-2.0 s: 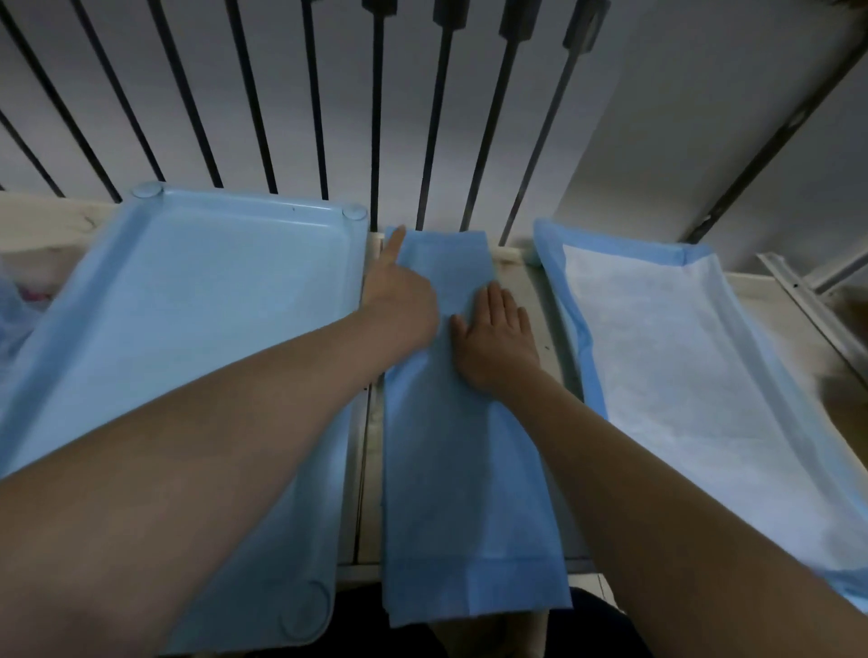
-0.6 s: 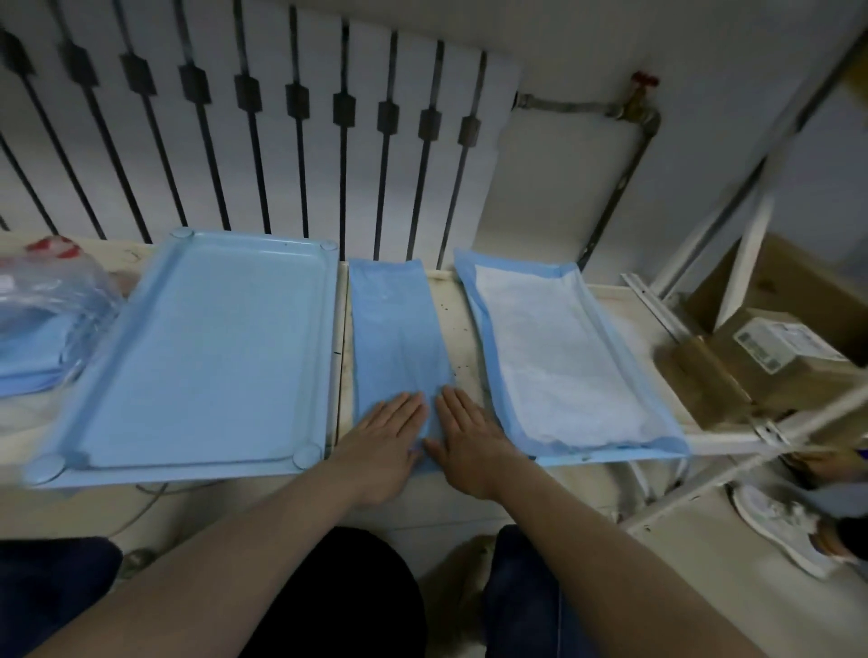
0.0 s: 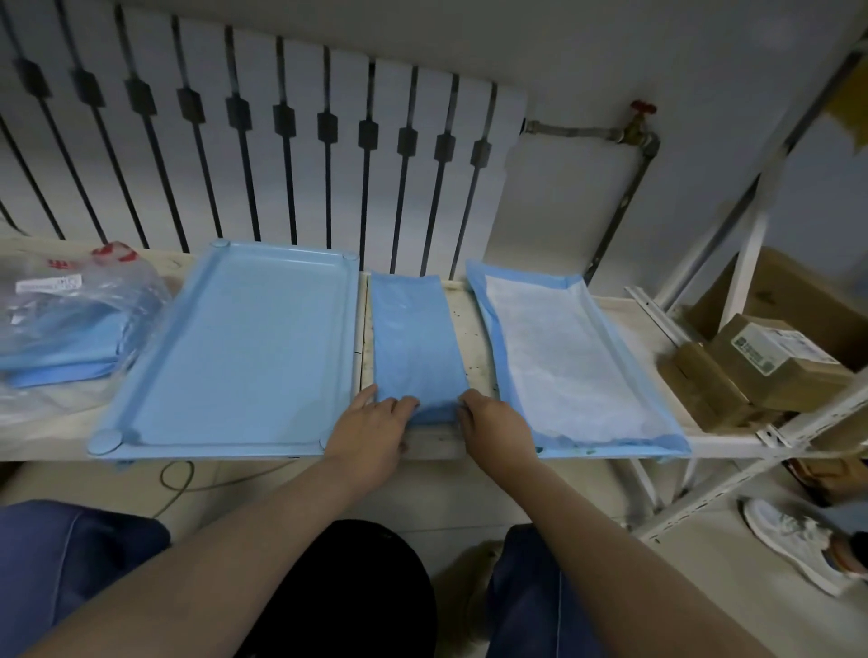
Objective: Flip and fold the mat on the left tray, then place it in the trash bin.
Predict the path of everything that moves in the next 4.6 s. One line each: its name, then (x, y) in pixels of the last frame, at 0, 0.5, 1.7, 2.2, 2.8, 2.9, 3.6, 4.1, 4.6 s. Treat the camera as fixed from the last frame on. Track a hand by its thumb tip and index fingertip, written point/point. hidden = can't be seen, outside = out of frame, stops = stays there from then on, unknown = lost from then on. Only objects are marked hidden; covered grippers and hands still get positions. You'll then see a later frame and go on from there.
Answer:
blue and white absorbent mat: (416, 347) (418, 349) (412, 351) (411, 347) (427, 369) (427, 367) (430, 358) (423, 376) (424, 366)
left hand: (390, 444)/(409, 409) (409, 420)/(419, 377) (364, 412)/(392, 375) (421, 417)/(420, 376) (392, 424)/(405, 413) (377, 424)/(402, 403) (436, 428)/(427, 383) (389, 417)/(419, 398) (436, 429)/(424, 381)
right hand: (463, 401)/(465, 409) (455, 393)/(463, 395) (462, 392)/(463, 388) (452, 380)/(457, 370) (466, 433)/(452, 413) (464, 419)/(459, 402) (467, 404)/(463, 383) (459, 426)/(454, 400) (457, 392)/(474, 376)

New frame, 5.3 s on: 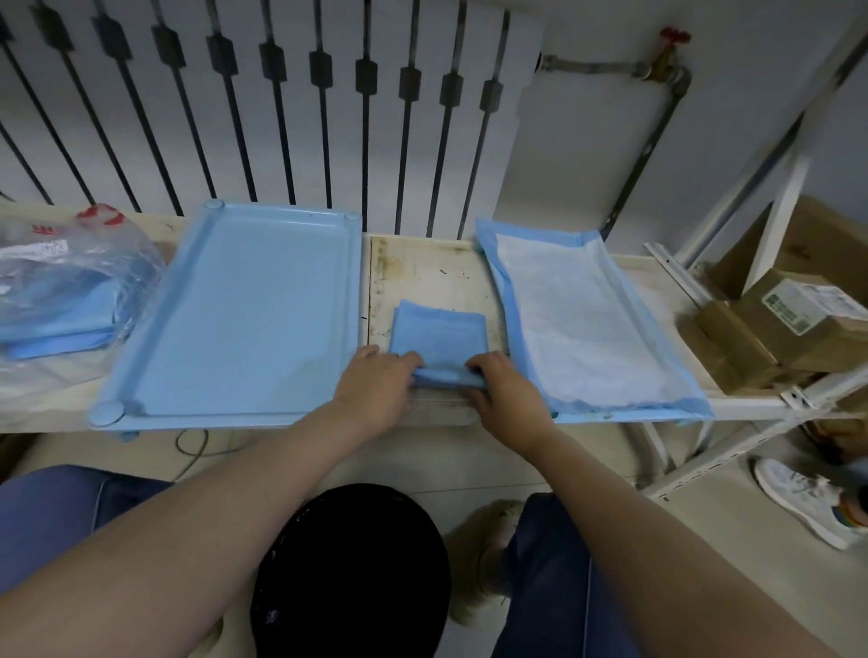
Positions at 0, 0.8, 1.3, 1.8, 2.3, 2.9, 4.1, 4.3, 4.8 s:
blue and white absorbent mat: (439, 346) (439, 340) (434, 359) (440, 359) (432, 360) (448, 391) (393, 557) (371, 579) (361, 604)
left hand: (406, 371)/(425, 353) (444, 383)/(438, 342) (409, 396)/(431, 367) (388, 362)/(398, 320) (443, 378)/(427, 334) (419, 413)/(438, 364) (300, 561)/(291, 502) (303, 571)/(296, 511) (326, 538)/(321, 482)
right hand: (467, 389)/(471, 367) (473, 363)/(471, 343) (477, 404)/(470, 366) (471, 350)/(479, 334) (455, 327)/(461, 318) (454, 420)/(454, 369) (405, 540)/(413, 516) (376, 553)/(384, 525) (373, 519)/(383, 520)

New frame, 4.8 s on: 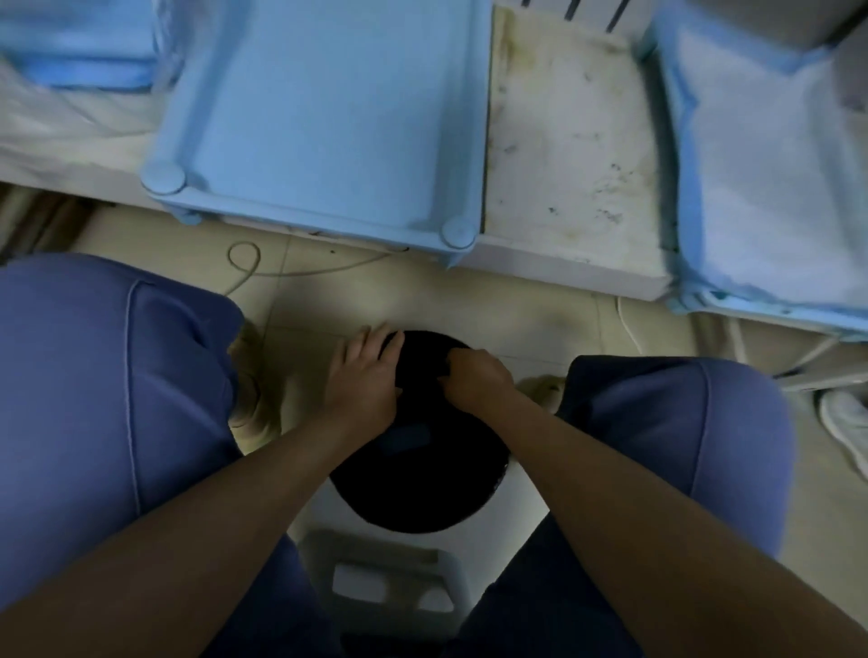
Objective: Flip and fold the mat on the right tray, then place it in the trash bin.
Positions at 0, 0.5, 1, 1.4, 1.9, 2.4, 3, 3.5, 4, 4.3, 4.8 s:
blue and white absorbent mat: (770, 176) (770, 176) (755, 181) (752, 186) (728, 162) (648, 142) (502, 158) (498, 160) (455, 143) (435, 156) (428, 163)
left hand: (400, 381)/(397, 325) (534, 289)/(548, 282) (633, 225)/(643, 215) (694, 188)/(671, 170) (790, 57)/(690, 41) (581, 56)/outside (342, 89)/outside (506, 130)/(501, 31) (643, 75)/(590, 81) (573, 126)/(522, 95) (546, 148)/(528, 84)
right hand: (447, 372)/(454, 374) (650, 271)/(661, 288) (762, 249)/(743, 258) (845, 194)/(819, 211) (814, 171)/(802, 183) (701, 132)/(681, 150) (588, 154)/(565, 147) (722, 226)/(752, 218) (654, 146)/(652, 137) (610, 141)/(597, 172) (588, 121)/(584, 163)

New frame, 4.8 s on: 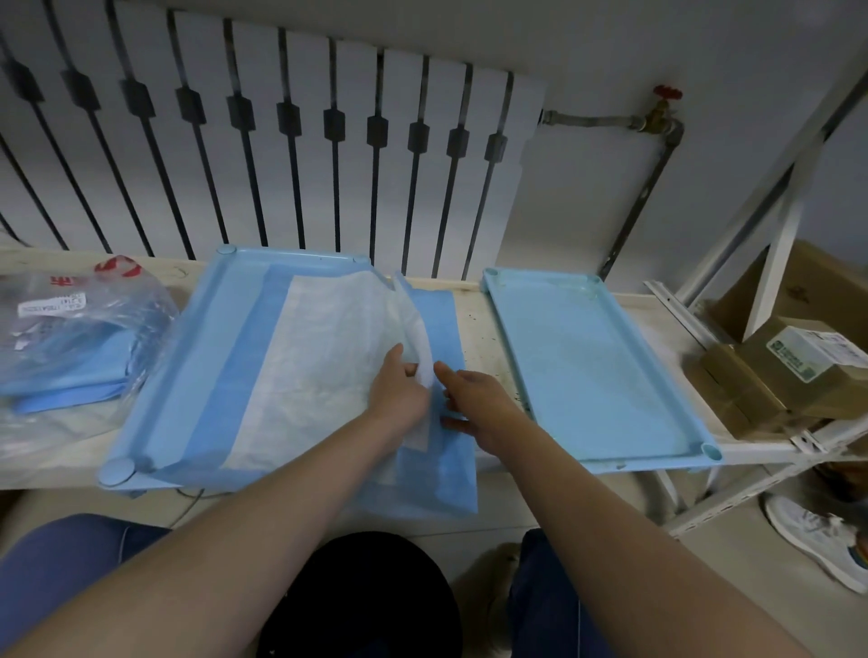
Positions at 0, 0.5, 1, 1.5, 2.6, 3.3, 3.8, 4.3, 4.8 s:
blue and white absorbent mat: (346, 384) (350, 384) (419, 378) (398, 393) (338, 399) (329, 399) (336, 396) (423, 326) (376, 368)
left hand: (410, 384)/(393, 342) (424, 362)/(395, 339) (529, 380)/(507, 366) (437, 342)/(418, 334) (286, 396)/(295, 351) (234, 418)/(226, 390) (253, 404)/(234, 385) (363, 273)/(384, 238) (304, 352)/(242, 339)
right hand: (434, 364)/(449, 379) (460, 366)/(435, 334) (614, 371)/(614, 342) (516, 361)/(522, 328) (378, 365)/(373, 355) (406, 404)/(420, 377) (400, 404)/(400, 406) (501, 328)/(515, 301) (409, 401)/(404, 388)

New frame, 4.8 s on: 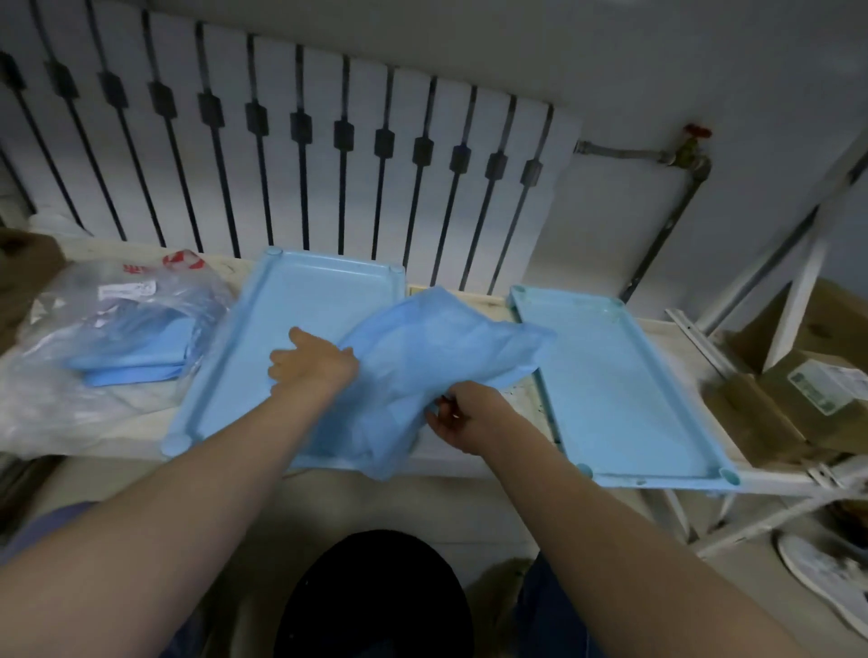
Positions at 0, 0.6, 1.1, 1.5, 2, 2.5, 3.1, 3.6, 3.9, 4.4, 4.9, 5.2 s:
blue and white absorbent mat: (414, 369) (418, 367) (397, 373) (435, 384) (387, 352) (392, 363) (396, 360) (466, 385) (466, 372) (460, 370) (470, 373) (471, 368)
left hand: (348, 349)/(292, 334) (346, 372)/(344, 336) (321, 375)/(273, 372) (360, 376)/(340, 323) (357, 325)/(346, 265) (410, 419)/(427, 384) (420, 413)/(438, 367) (450, 435)/(468, 389) (445, 404)/(455, 377) (380, 426)/(402, 374) (393, 358)/(403, 352) (401, 325)/(400, 337)
right hand: (443, 402)/(440, 390) (455, 410)/(451, 402) (453, 393)/(448, 387) (475, 409)/(477, 396) (385, 375)/(387, 357) (519, 426)/(526, 417) (549, 365)/(550, 370) (599, 419)/(607, 403) (472, 432)/(479, 385) (502, 406)/(493, 397) (400, 385)/(399, 367) (414, 377)/(407, 362)

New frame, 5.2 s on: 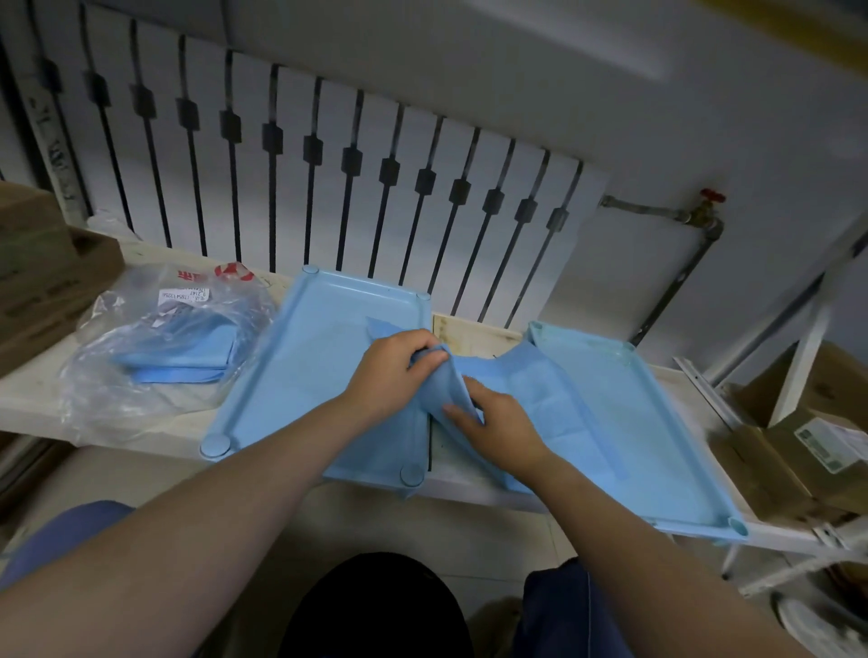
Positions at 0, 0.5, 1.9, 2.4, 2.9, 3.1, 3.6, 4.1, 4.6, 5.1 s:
blue and white absorbent mat: (502, 396) (504, 399) (463, 399) (448, 403) (458, 407) (462, 407) (493, 421) (499, 432) (514, 419) (514, 431)
left hand: (441, 350)/(438, 362) (441, 309)/(437, 331) (461, 373)/(454, 354) (433, 419)/(471, 388) (468, 395)/(471, 398) (497, 417)/(493, 438) (472, 394)/(478, 387) (476, 397)/(467, 368) (489, 411)/(466, 383) (484, 417)/(465, 400)
right hand: (447, 400)/(440, 386) (482, 412)/(508, 435) (500, 427)/(494, 435) (568, 455)/(558, 453) (580, 451)/(580, 467) (543, 410)/(535, 431) (600, 357)/(585, 352) (563, 402)/(589, 391) (598, 376)/(602, 343) (569, 431)/(572, 404)

